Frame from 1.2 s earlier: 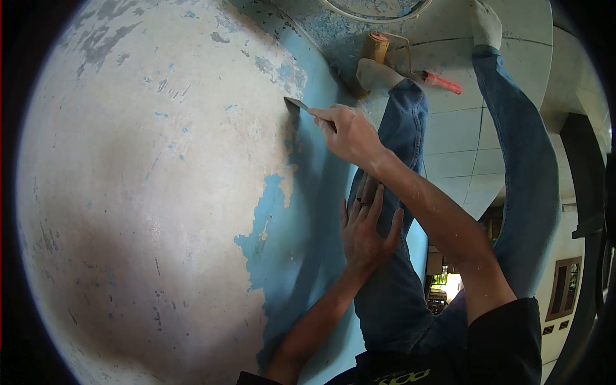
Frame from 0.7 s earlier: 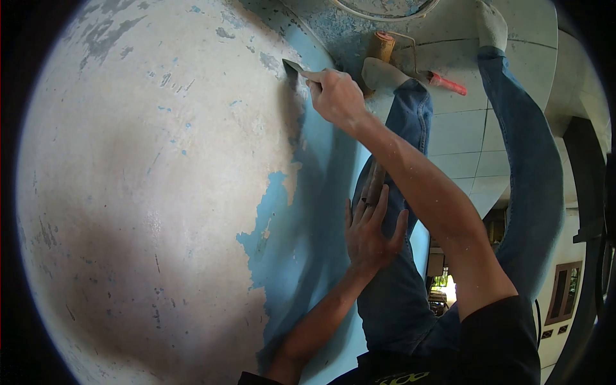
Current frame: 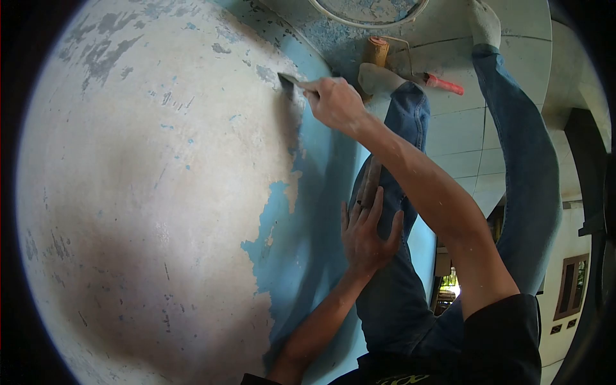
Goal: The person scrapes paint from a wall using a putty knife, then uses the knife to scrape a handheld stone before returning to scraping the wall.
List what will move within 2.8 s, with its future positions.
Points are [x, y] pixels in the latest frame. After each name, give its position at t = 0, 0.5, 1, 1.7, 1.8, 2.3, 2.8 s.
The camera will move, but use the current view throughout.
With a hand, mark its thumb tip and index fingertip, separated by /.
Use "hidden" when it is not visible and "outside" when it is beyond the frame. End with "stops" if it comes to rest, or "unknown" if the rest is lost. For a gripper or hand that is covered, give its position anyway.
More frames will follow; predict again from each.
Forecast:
metal putty knife: [298, 83] [302, 87] [301, 79] [313, 130] [314, 123] [314, 133] [317, 124]
left hand: [399, 215]/[379, 186] [400, 215]/[379, 185] [400, 216]/[379, 186] [411, 229]/[398, 200] stops
right hand: [311, 95]/[302, 87] [316, 92]/[306, 85] [316, 89]/[309, 84] [325, 143]/[316, 135] [329, 135]/[320, 128] [331, 141]/[321, 133] [330, 135]/[323, 128]

